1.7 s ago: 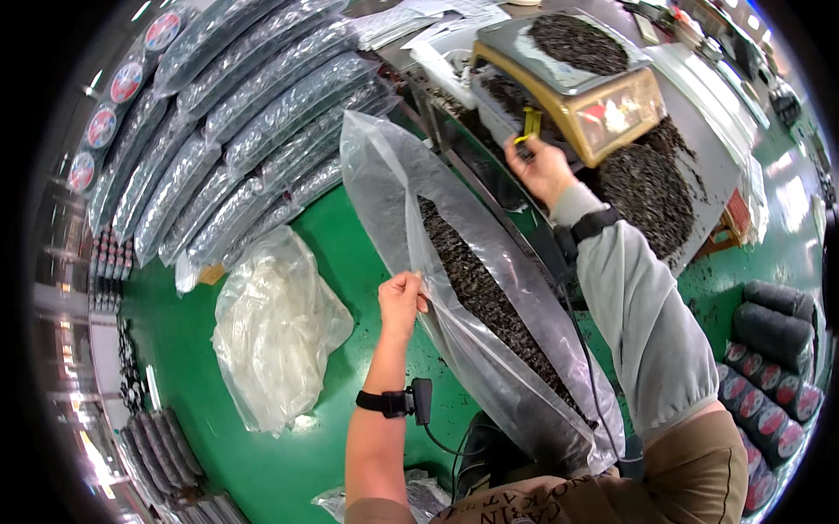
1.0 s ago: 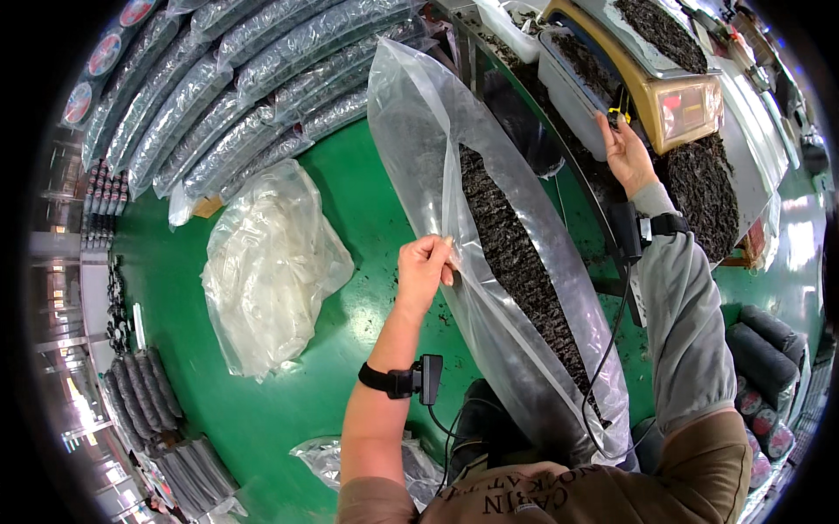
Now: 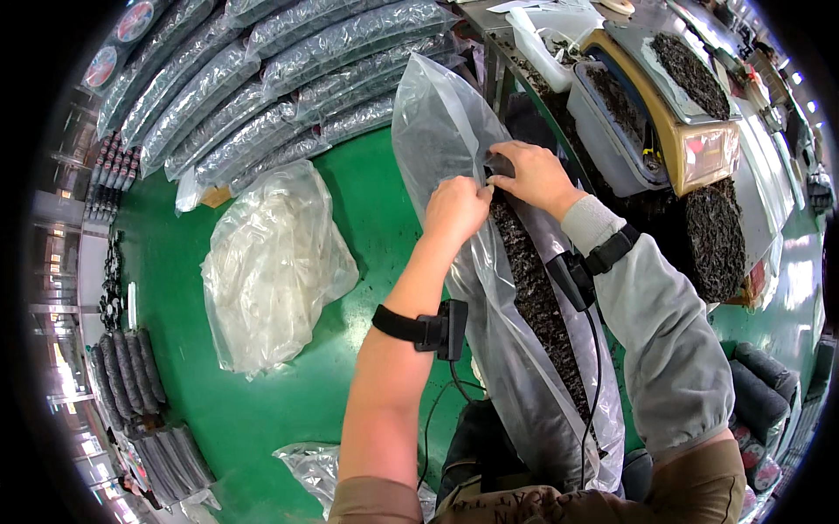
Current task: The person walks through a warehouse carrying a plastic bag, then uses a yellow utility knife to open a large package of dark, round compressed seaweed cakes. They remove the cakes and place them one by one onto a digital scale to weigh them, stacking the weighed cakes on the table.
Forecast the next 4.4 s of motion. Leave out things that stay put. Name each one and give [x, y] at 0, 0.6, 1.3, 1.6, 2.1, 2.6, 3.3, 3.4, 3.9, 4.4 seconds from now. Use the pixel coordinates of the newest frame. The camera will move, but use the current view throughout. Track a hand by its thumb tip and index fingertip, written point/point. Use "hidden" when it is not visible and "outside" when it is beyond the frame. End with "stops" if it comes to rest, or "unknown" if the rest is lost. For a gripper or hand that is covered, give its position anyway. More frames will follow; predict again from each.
long clear plastic bag: [509, 269] [489, 279] [539, 301] [567, 320] [557, 349] [545, 342] [517, 292] stops
tall stack of seaweed cakes: [551, 334] [551, 334] [551, 334] [551, 334] [551, 334] [551, 334] [555, 364] [557, 363] [582, 371] [621, 385]
left hand: [489, 188]/[468, 201] [377, 258]/[375, 276] [568, 395]/[578, 377] [580, 440]/[580, 432] [571, 460]/[564, 460] [501, 471]/[491, 464] [465, 321]/[466, 320] [469, 322]/[475, 321] [498, 330]/[513, 322] [528, 362]/[547, 343]
right hand: [493, 180]/[498, 153] [577, 124]/[581, 122] [595, 478]/[588, 455] [622, 439]/[618, 426] [627, 442]/[623, 434] [666, 407]/[659, 395] [605, 266]/[592, 261] [602, 267]/[592, 264] [647, 275]/[624, 263] [694, 328]/[674, 309]

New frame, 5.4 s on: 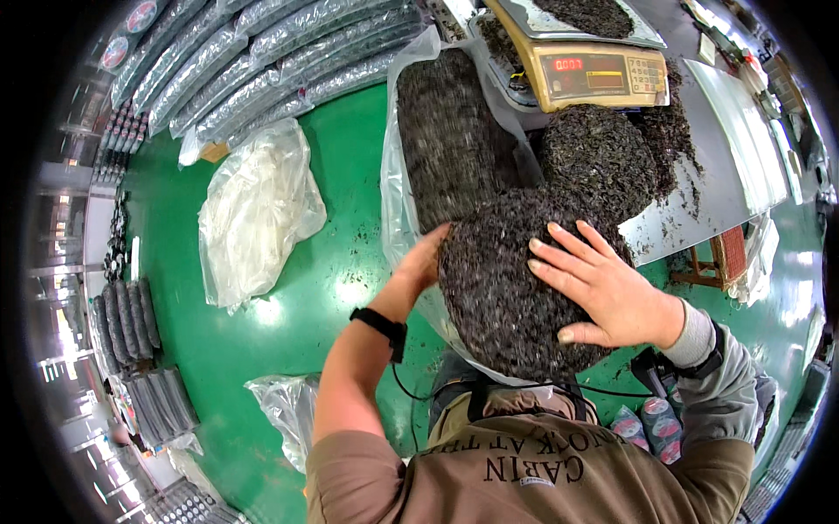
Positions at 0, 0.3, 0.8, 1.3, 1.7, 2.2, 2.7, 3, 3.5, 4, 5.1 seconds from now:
tall stack of seaweed cakes: [531, 286] [559, 297] [689, 300] [664, 222] [636, 231] [655, 181] [682, 175] stops
short stack of seaweed cakes: [596, 160] [596, 160] [596, 160] [596, 160] [604, 160] [629, 150] stops
round seaweed cake: [583, 13] [583, 13] [583, 13] [583, 13] [583, 13] [583, 13] [583, 13] [583, 13] [567, 5] [549, 7] [549, 7]
round seaweed cake: hidden hidden hidden hidden hidden [653, 179] [692, 163] [701, 93] [692, 66] [627, 32] [627, 32]
left hand: [454, 260]/[470, 240] [463, 257]/[474, 256] [600, 295]/[592, 247] unknown
right hand: [556, 338]/[536, 263] [587, 380]/[587, 287] [738, 334]/[714, 303] [708, 230]/[688, 225] [676, 197]/[659, 199] [671, 163]/[658, 168] [728, 217]/[715, 178] [730, 127]/[723, 116] [724, 88]/[714, 80] [704, 140]/[691, 127] [701, 139]/[693, 127]

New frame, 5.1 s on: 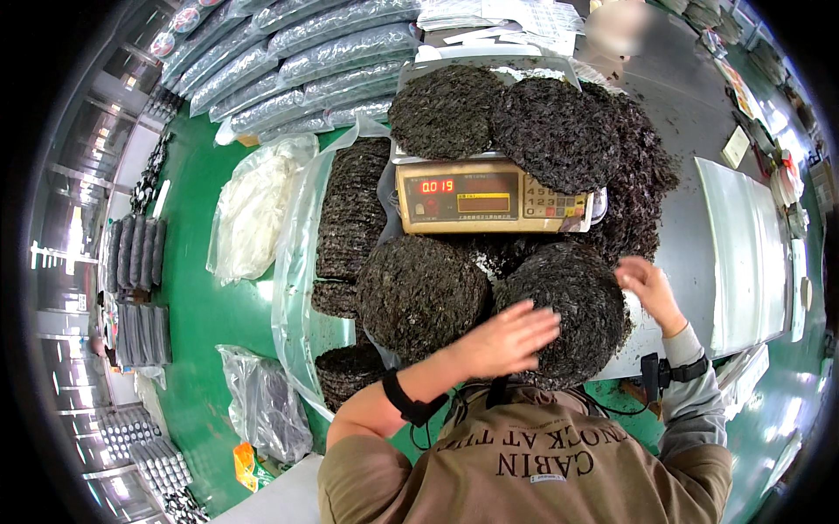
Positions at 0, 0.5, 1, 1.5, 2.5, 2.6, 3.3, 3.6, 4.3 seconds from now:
round seaweed cake: [446, 111] [446, 111] [447, 112] [503, 128] [699, 270] stops
round seaweed cake: [556, 135] [553, 140] [558, 135] [602, 167] hidden hidden hidden hidden hidden
round seaweed cake: hidden hidden hidden [561, 311] [560, 311] [570, 310] [583, 194] [510, 134] [510, 134]
round seaweed cake: hidden hidden hidden hidden [425, 292] [425, 292] [427, 298] [427, 298] [516, 120]
round seaweed cake: hidden hidden hidden hidden hidden hidden hidden [559, 323] [641, 132]
left hand: [532, 357]/[552, 327] [532, 166]/[523, 120] [493, 158]/[481, 104] [480, 123]/[457, 111] [437, 342]/[444, 306] [434, 339]/[439, 306] [373, 311]/[363, 297] [371, 316]/[358, 308] [464, 364]/[454, 315]
right hand: [621, 278]/[619, 261] [554, 160]/[550, 133] [633, 140]/[643, 139] [643, 167]/[632, 169] [612, 298]/[612, 268] [618, 295]/[617, 269] [645, 201]/[637, 191] [625, 187]/[616, 174] [673, 204]/[673, 190]

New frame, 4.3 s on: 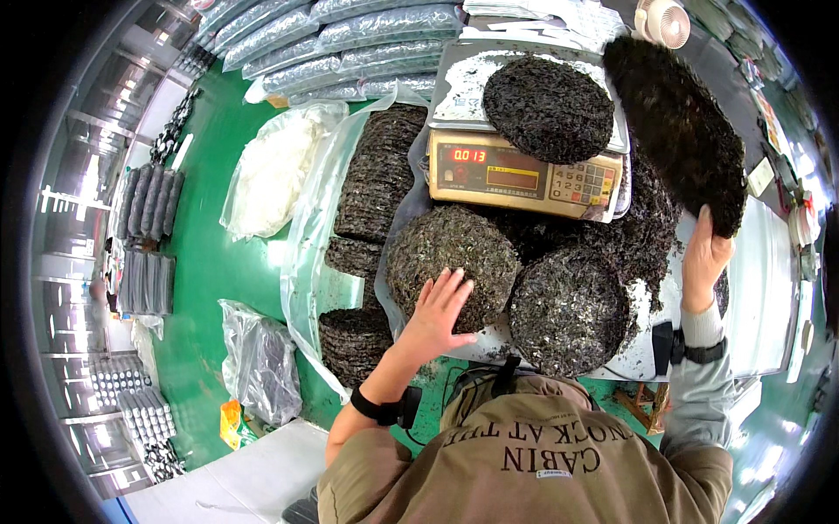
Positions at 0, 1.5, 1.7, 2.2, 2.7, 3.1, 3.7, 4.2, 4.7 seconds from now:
round seaweed cake: [548, 109] [548, 109] [548, 109] [548, 109] [562, 118] [568, 122] [567, 120] [563, 120] [657, 187]
round seaweed cake: [452, 267] [452, 267] [452, 267] [559, 103] [563, 112] [569, 118] [568, 116] [564, 117] [660, 182]
round seaweed cake: hidden [380, 229] [396, 234] [454, 260] stops
left hand: [472, 336]/[471, 284] [345, 275]/[336, 254] [352, 268]/[344, 251] [417, 231]/[399, 196] [538, 146]/[519, 102] [542, 149]/[524, 109] [541, 149]/[525, 109] [537, 151]/[519, 110] [608, 211]/[609, 161]
right hand: [699, 207]/[700, 193] [606, 317]/[628, 278] [610, 308]/[628, 270] [599, 157]/[585, 121] [612, 110]/[626, 78] [553, 129]/[561, 98] [549, 129]/[557, 108] [627, 78]/[626, 80] [704, 208]/[708, 211]

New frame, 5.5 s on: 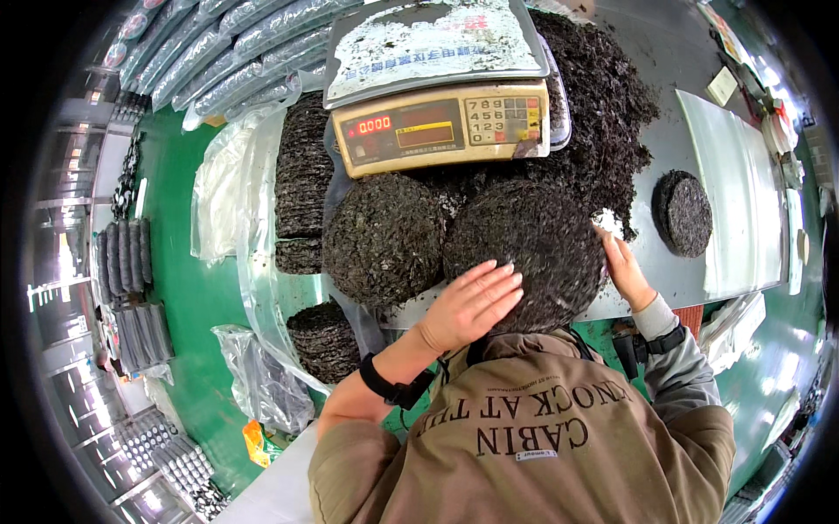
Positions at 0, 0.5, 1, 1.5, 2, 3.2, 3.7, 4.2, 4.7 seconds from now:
round seaweed cake: [381, 240] [381, 240] [363, 226] [310, 198] [474, 61] [474, 61] [474, 61] [474, 61] [470, 24]
round seaweed cake: [524, 255] [461, 69] stops
round seaweed cake: hidden hidden hidden hidden [390, 235] [330, 236] [296, 221] [296, 222] [350, 113]
left hand: [499, 304]/[519, 288] [438, 224]/[403, 161] [359, 276]/[364, 250] [259, 241]/[250, 222] [382, 183]/[378, 158] [312, 279]/[299, 258] [265, 270]/[250, 261] [264, 270]/[253, 259] [282, 167]/[279, 150]
right hand: [603, 234]/[590, 224] [567, 286]/[570, 244] [548, 326]/[519, 290] [563, 216]/[552, 188] [553, 288]/[553, 248] [575, 285]/[554, 269] [574, 293]/[558, 281] [549, 294]/[537, 235] [528, 70]/[512, 40]

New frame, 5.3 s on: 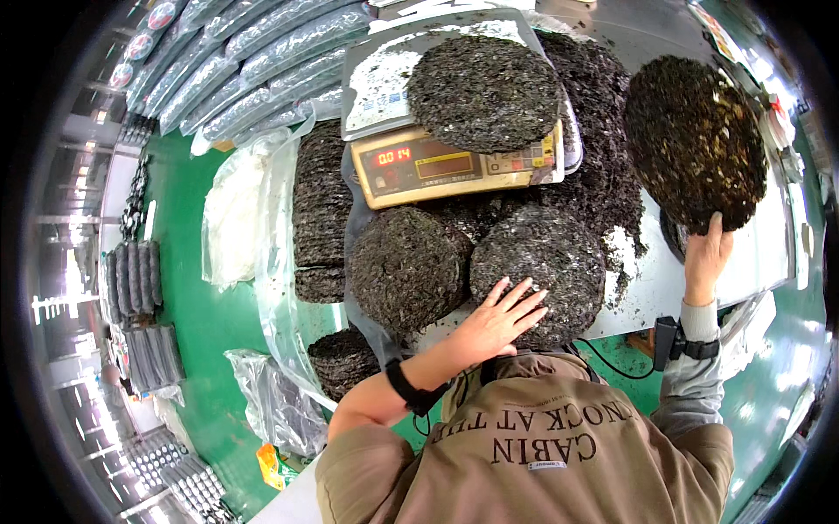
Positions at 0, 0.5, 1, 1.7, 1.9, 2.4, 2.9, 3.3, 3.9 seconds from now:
round seaweed cake: [694, 144] [701, 155] [544, 269] [543, 268] [547, 269] [484, 80] [473, 67] [473, 67] [483, 87]
round seaweed cake: [484, 102] [484, 102] [484, 102] [677, 156] [699, 223] [687, 230] stops
round seaweed cake: [484, 92] [484, 92] [484, 92] [680, 151] [701, 220] [690, 227] stops
round seaweed cake: [537, 274] [553, 258] hidden hidden hidden hidden hidden hidden hidden
round seaweed cake: hidden hidden hidden hidden hidden [537, 277] [549, 276] [556, 261] [546, 271]
left hand: [518, 352]/[548, 306] [516, 307]/[528, 283] [474, 256]/[462, 231] [506, 231]/[483, 182] [509, 258]/[492, 209] [434, 107]/[374, 90] [520, 346]/[542, 305] [531, 285]/[538, 247] [468, 145]/[478, 109]
right hand: [704, 224]/[714, 203] [720, 229]/[720, 213] [586, 351]/[579, 303] [709, 194]/[702, 185] [724, 242]/[728, 239] [621, 230]/[617, 212] [600, 270]/[606, 235] [606, 246]/[603, 225] [604, 243]/[610, 209]

